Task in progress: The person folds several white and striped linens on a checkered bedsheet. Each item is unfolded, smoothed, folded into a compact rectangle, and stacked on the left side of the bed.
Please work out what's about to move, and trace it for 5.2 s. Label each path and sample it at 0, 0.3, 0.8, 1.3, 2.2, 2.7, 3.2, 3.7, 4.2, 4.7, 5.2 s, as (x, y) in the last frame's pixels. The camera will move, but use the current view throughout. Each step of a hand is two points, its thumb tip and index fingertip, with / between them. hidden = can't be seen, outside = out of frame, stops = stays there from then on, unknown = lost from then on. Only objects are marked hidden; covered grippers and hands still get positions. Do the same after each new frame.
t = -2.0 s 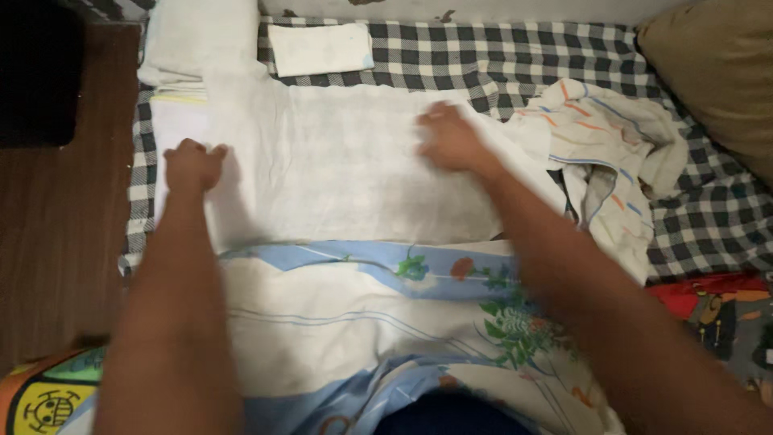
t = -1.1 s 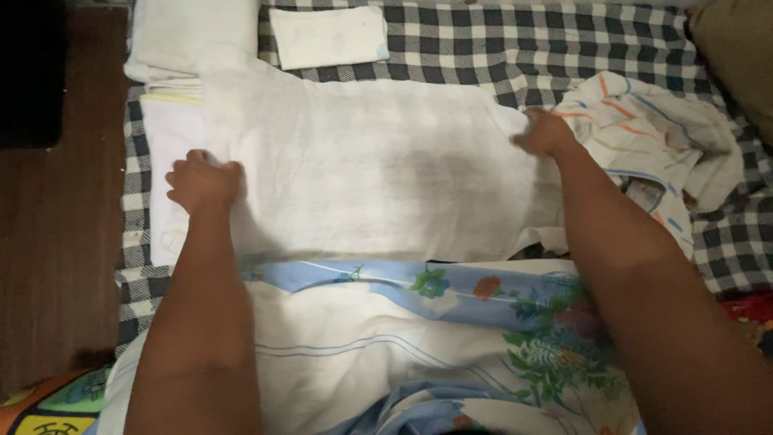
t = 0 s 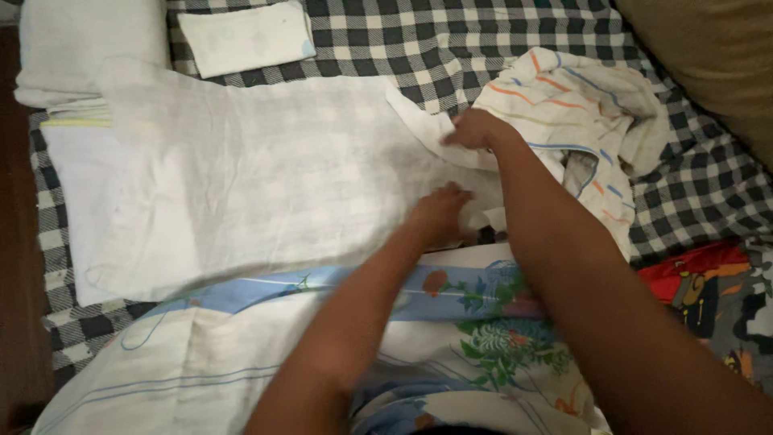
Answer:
plain white cloth: (290, 179) (283, 178) (264, 180) (239, 180) (237, 177) (274, 173) (340, 164) (337, 163) (329, 163) (332, 172) (334, 185)
left hand: (471, 233)/(471, 200) (471, 238)/(464, 224) (233, 217)/(238, 229) (141, 224)/(96, 225) (308, 234)/(295, 236) (359, 252)/(354, 252) (318, 203)/(291, 183) (284, 214)/(283, 218) (245, 229)/(240, 225) (225, 230)/(225, 234) (341, 286)/(343, 291)
right hand: (446, 145)/(459, 137) (406, 103)/(402, 105) (275, 54)/(261, 57) (260, 120)/(257, 108) (306, 113)/(314, 87) (366, 71)/(363, 70) (435, 77)/(434, 61) (297, 127)/(316, 114) (330, 53)/(334, 61) (399, 61)/(391, 29) outside

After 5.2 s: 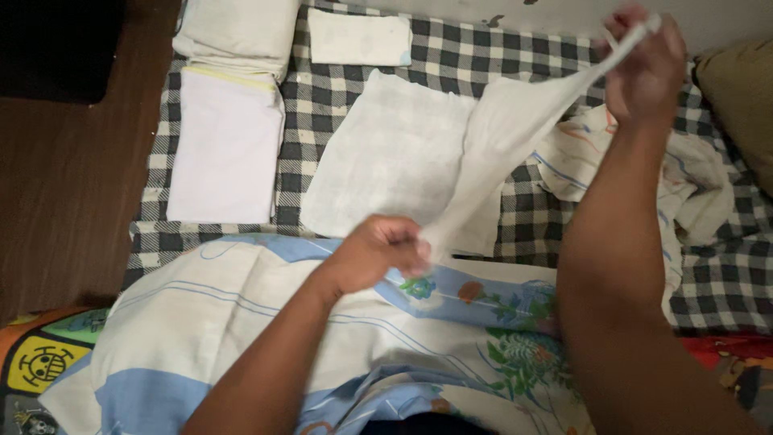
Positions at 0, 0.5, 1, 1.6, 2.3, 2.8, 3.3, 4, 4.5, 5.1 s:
plain white cloth: (435, 163) (407, 165) (402, 160) (442, 182) (445, 185) (444, 161) outside (444, 47) outside (402, 144)
left hand: (420, 249)/(418, 256) (316, 219)/(304, 217) (318, 209)/(305, 205) (343, 213)/(331, 209) (356, 178)/(352, 177) (348, 135)/(339, 136) outside outside outside (291, 197)/(296, 194)
right hand: (647, 33)/(641, 30) (389, 80)/(396, 74) (388, 68)/(394, 63) (518, 93)/(520, 86) (521, 175)/(519, 169) (548, 111)/(551, 106) outside outside outside (495, 207)/(491, 198)

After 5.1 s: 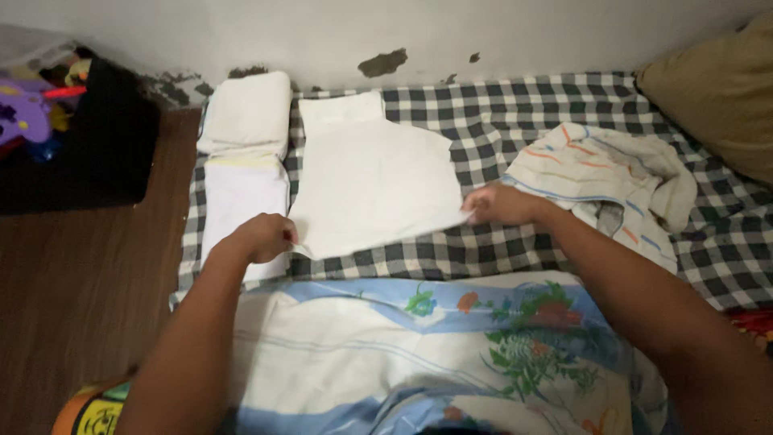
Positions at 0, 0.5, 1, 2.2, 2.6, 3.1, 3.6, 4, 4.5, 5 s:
plain white cloth: (377, 184) (370, 203) (381, 198) (381, 186) (373, 187) (371, 192) (368, 197) (367, 191) (367, 182) (367, 179)
left hand: (289, 247)/(293, 244) (300, 262)/(296, 261) (345, 172)/(318, 155) (356, 159)/(338, 132) (345, 180)/(334, 153) (326, 261)/(309, 256) (309, 276)/(294, 265) (320, 273)/(306, 258) (306, 223)/(307, 224) (299, 228)/(301, 217)
right hand: (473, 223)/(469, 216) (462, 247)/(460, 246) (445, 131)/(450, 143) (422, 136)/(441, 111) (423, 174)/(429, 148) (427, 263)/(431, 245) (430, 263)/(423, 251) (451, 243)/(445, 238) (458, 215)/(456, 206) (484, 207)/(484, 198)

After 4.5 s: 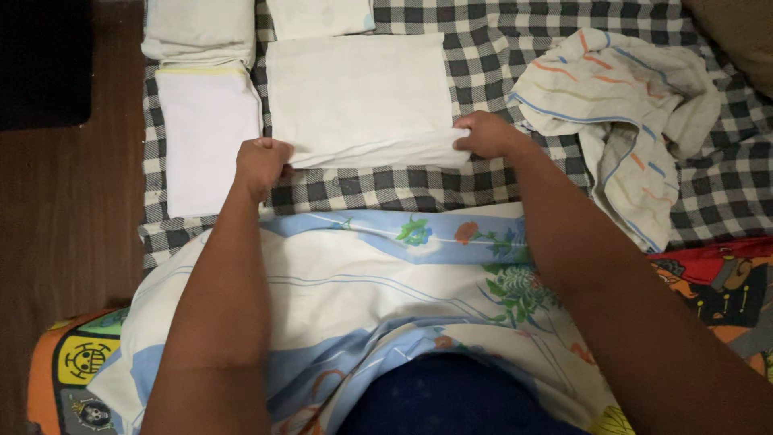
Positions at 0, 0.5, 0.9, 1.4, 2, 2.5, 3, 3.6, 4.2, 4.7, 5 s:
plain white cloth: (360, 106) (361, 102) (368, 94) (373, 105) (375, 126) (385, 135) (382, 120) (384, 107) (373, 112) stops
left hand: (292, 150)/(293, 152) (286, 156)/(287, 143) (293, 120)/(295, 106) (315, 127)/(305, 109) (310, 184)/(312, 161) (308, 184)/(307, 178) (291, 103)/(293, 109) (323, 96)/(308, 84) (360, 121)/(329, 90) (382, 132)/(362, 101) (339, 136)/(300, 111)
right hand: (458, 148)/(456, 138) (488, 139)/(487, 130) (514, 121)/(511, 110) (512, 112)/(510, 107) (525, 165)/(526, 159) (503, 150)/(504, 145) (460, 70)/(466, 72) (440, 58)/(453, 43) (420, 97)/(433, 66) (384, 131)/(384, 96) (446, 114)/(465, 83)

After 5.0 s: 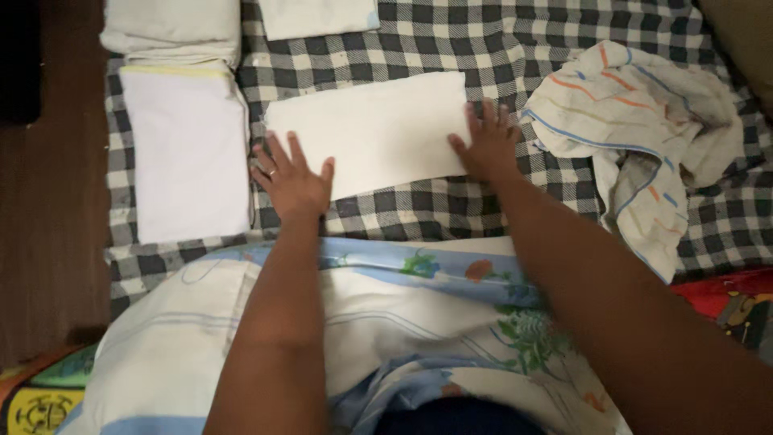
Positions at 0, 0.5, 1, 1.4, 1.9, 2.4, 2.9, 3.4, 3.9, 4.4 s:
plain white cloth: (372, 135) (373, 138) (412, 115) (424, 127) (432, 123) (428, 126) (428, 122) (434, 124) (396, 131) (254, 23)
left hand: (332, 160)/(288, 131) (312, 165)/(296, 155) (452, 141)/(432, 94) (469, 172)/(461, 144) (438, 188)/(421, 159) (408, 167)/(394, 160) (400, 175)/(392, 149) (413, 154)/(395, 133) (400, 111)/(382, 74) outside
right hand: (448, 137)/(469, 103) (387, 197)/(376, 166) (461, 91)/(426, 105) (455, 114)/(460, 95) (457, 117)/(492, 80) (466, 155)/(495, 94) (385, 148)/(374, 118) (461, 82)/(482, 66) (428, 113)/(406, 133) (309, 45)/(299, 33)

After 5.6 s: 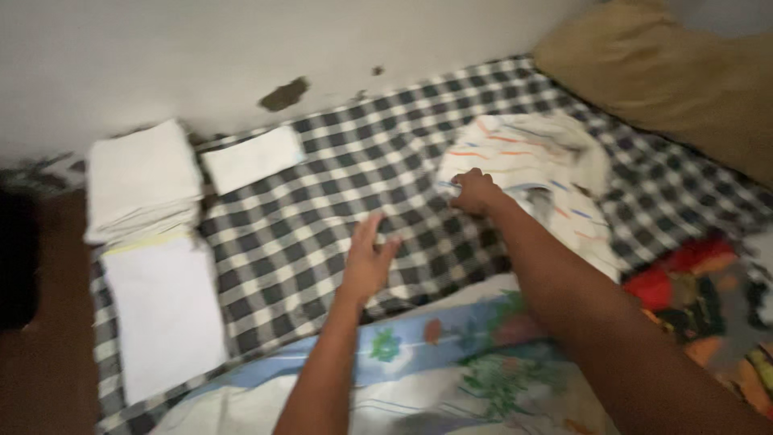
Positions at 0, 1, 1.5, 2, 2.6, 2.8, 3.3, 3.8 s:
white towel with colored stripes: (537, 175) (440, 222) (310, 154) (272, 60) (355, 257) (345, 252) (352, 268) (351, 230)
left hand: (392, 237)/(375, 214) (334, 228)/(323, 224) unknown
right hand: (449, 202)/(453, 178) (351, 262)/(357, 222) (373, 134)/(374, 94) (541, 26)/outside (516, 230)/(495, 233) (590, 181)/(583, 200) (618, 189)/(600, 180) (507, 126)/(502, 121)

